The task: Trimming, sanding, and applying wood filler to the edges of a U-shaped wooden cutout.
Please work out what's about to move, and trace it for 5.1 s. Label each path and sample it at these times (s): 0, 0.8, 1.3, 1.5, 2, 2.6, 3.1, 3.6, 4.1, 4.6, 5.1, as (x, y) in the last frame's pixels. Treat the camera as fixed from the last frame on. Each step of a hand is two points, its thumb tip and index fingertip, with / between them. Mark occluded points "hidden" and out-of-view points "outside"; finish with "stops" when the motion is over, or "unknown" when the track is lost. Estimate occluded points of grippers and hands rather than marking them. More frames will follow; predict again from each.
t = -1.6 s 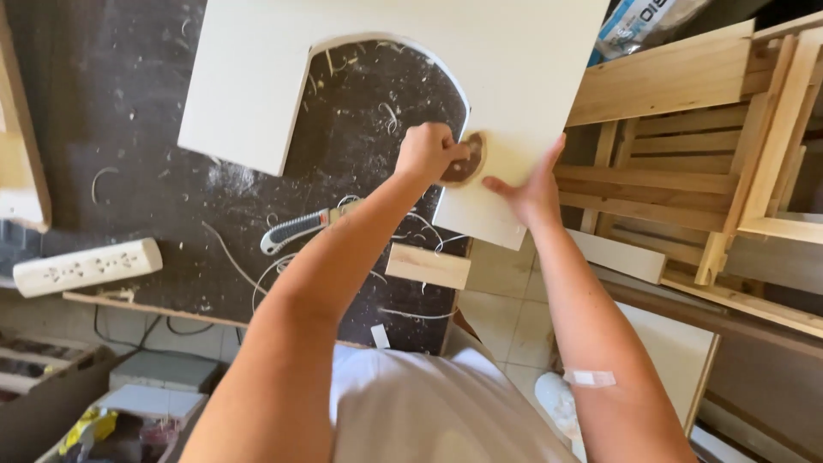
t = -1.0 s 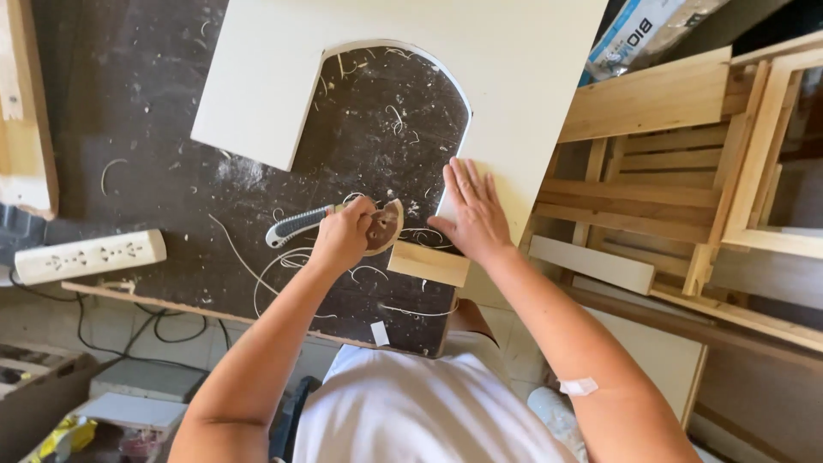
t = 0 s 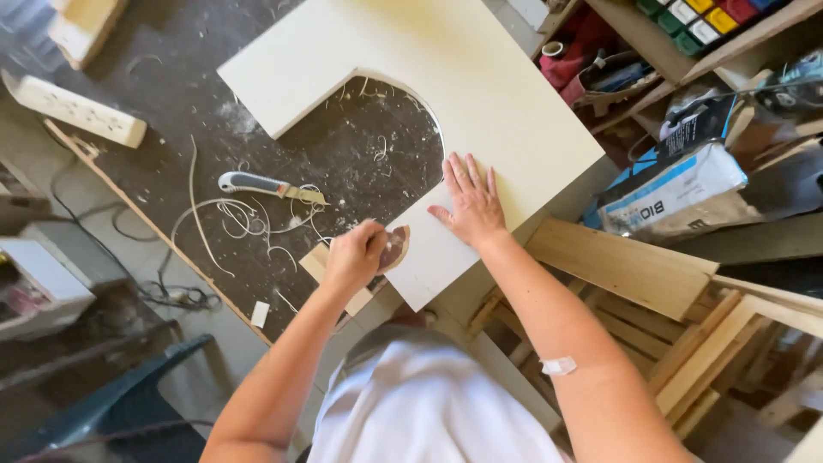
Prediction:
folded brown sandpaper disc: (392, 247) (450, 156) (458, 185) (453, 158) (459, 161) (436, 105) (425, 93) (444, 116) (431, 100) (436, 106) (450, 167)
left hand: (384, 238)/(385, 237) (449, 144)/(441, 156) (455, 177)/(446, 183) (452, 151)/(443, 153) (459, 157)/(448, 161) (428, 95)/(423, 106) (418, 85)/(417, 98) (438, 108)/(432, 121) (423, 91)/(421, 105) (430, 97)/(425, 108) (454, 157)/(442, 164)
right hand: (426, 210)/(445, 164) (471, 86)/(494, 39) (474, 92)/(493, 43) stops

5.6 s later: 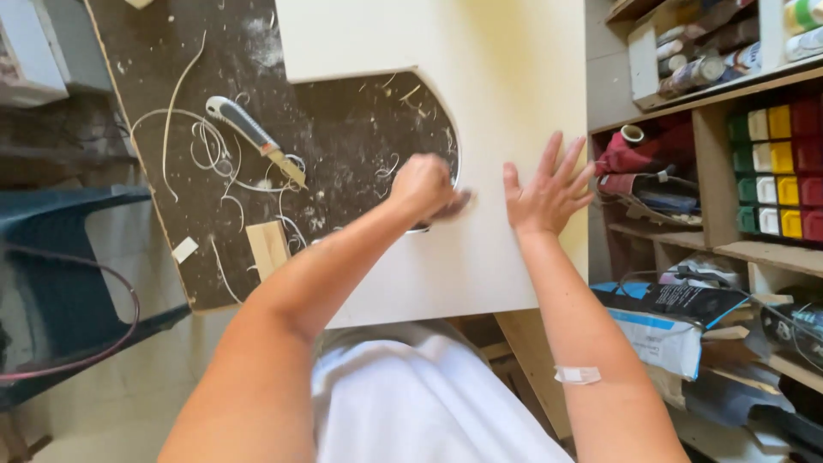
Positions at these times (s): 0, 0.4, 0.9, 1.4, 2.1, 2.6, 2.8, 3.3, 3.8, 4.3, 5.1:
folded brown sandpaper disc: (450, 206) (433, 228) (457, 196) (458, 187) (401, 237) (408, 264) (444, 288) (436, 275) (451, 258) (445, 249) (464, 179)
left hand: (460, 199)/(447, 196) (441, 223)/(431, 217) (465, 187)/(452, 184) (465, 182)/(452, 179) (411, 232)/(401, 228) (401, 261)/(406, 255) (444, 288)/(428, 253) (453, 297)/(426, 270) (468, 275)/(439, 259) (453, 260)/(431, 251) (489, 175)/(463, 157)
right hand: (507, 168)/(559, 135) (507, 167)/(558, 134) (506, 171)/(556, 137) (506, 169)/(558, 136) (504, 173)/(544, 138) (459, 219)/(452, 177) (474, 200)/(471, 154) (493, 209)/(486, 162) (552, 225)/(526, 185) (540, 154)/(521, 139) (488, 58)/(434, 12)

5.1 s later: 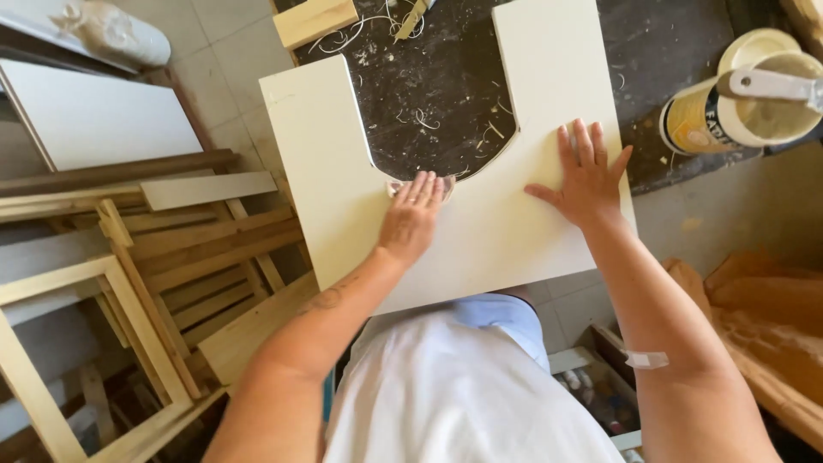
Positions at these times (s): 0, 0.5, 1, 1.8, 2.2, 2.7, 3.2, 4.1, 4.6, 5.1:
folded brown sandpaper disc: (420, 186) (442, 173) (500, 161) (464, 158) (417, 160) (440, 158) (423, 173) (533, 127) (534, 125) (507, 149)
left hand: (427, 209)/(440, 183) (425, 205)/(426, 175) (469, 198)/(473, 169) (439, 198)/(446, 174) (405, 194)/(407, 170) (426, 187)/(435, 167) (418, 201)/(422, 177) (555, 177)/(517, 136) (539, 186)/(517, 141) (486, 186)/(491, 167)
right hand: (525, 185)/(560, 132) (544, 179)/(567, 123) (551, 178)/(566, 123) (556, 175)/(571, 119) (551, 174)/(568, 120) stops

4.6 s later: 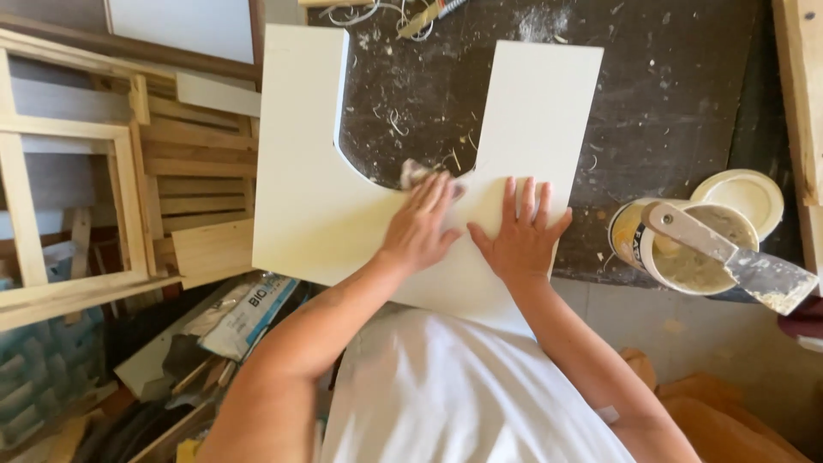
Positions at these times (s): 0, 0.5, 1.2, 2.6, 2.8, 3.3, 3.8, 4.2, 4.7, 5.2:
folded brown sandpaper disc: (428, 180) (411, 190) (440, 126) (346, 107) stops
grey and black utility knife: (441, 8) (441, 8) (441, 8) outside (425, 25) (442, 51) (429, 83) (429, 94) (427, 111) (428, 130)
left hand: (461, 233)/(452, 183) (419, 212)/(429, 196) (492, 174)/(483, 129) (438, 32)/(432, 29) (456, 64)/(449, 61) (454, 78)/(413, 23) (451, 101)/(460, 77) (452, 110)/(459, 89) (450, 130)/(459, 110) (450, 148)/(460, 126)
right hand: (474, 225)/(509, 181) (471, 227)/(507, 182) (471, 221)/(504, 181) (451, 136)/(464, 115) (443, 117)/(456, 72) (505, 99)/(500, 102) (460, 132)/(485, 75) (449, 143)/(485, 83) (447, 167)/(485, 106) (445, 185)/(483, 125)

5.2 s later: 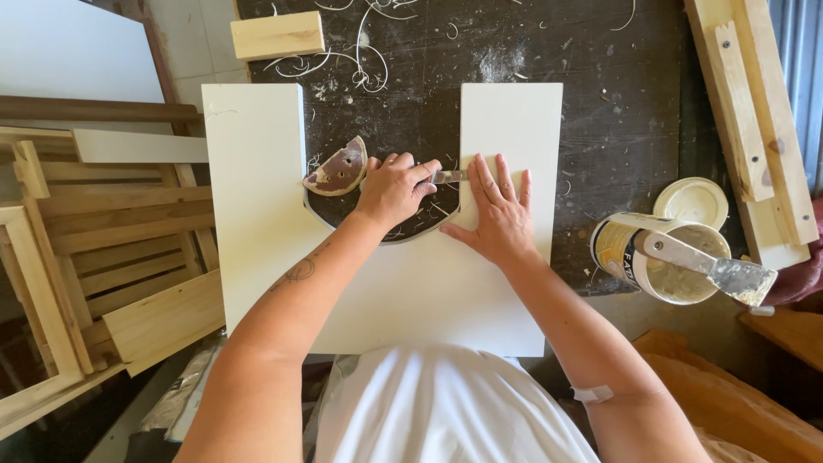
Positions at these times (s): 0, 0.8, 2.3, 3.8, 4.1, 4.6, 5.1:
folded brown sandpaper disc: (338, 171) (338, 171) (338, 171) (462, 200) (466, 185) (466, 188) (470, 105)
grey and black utility knife: (414, 176) (418, 172) (393, 141) (415, 95) stops
left hand: (434, 188)/(440, 164) (438, 179)/(439, 158) (400, 146)/(389, 117) (470, 193)/(453, 188) (479, 180)/(458, 179) (466, 177)/(454, 180) (475, 90)/(456, 99)
right hand: (440, 230)/(469, 165) (440, 220)/(473, 158) (420, 292)/(438, 230) (466, 227)/(495, 184) stops

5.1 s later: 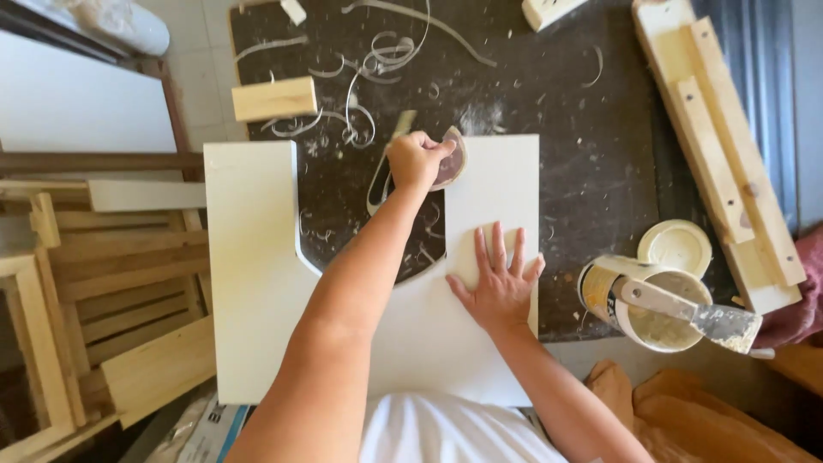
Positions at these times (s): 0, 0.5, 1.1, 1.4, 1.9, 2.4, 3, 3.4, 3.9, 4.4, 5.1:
folded brown sandpaper disc: (446, 161) (446, 177) (450, 172) (428, 153) (444, 237) (445, 239) (451, 193) (452, 170) (447, 183) (447, 151) (449, 234)
left hand: (455, 144)/(437, 153) (454, 165)/(436, 169) (460, 154)/(438, 160) (421, 141)/(418, 141) (460, 250)/(441, 225) (442, 256)/(442, 231) (444, 207)/(446, 182) (445, 184)/(448, 159) (442, 199)/(442, 174) (446, 167)/(443, 143) (440, 248)/(446, 218)
right hand: (450, 275)/(477, 232) (449, 273)/(476, 232) (450, 274)/(475, 233) (427, 286)/(440, 237) (481, 207)/(503, 171) stops

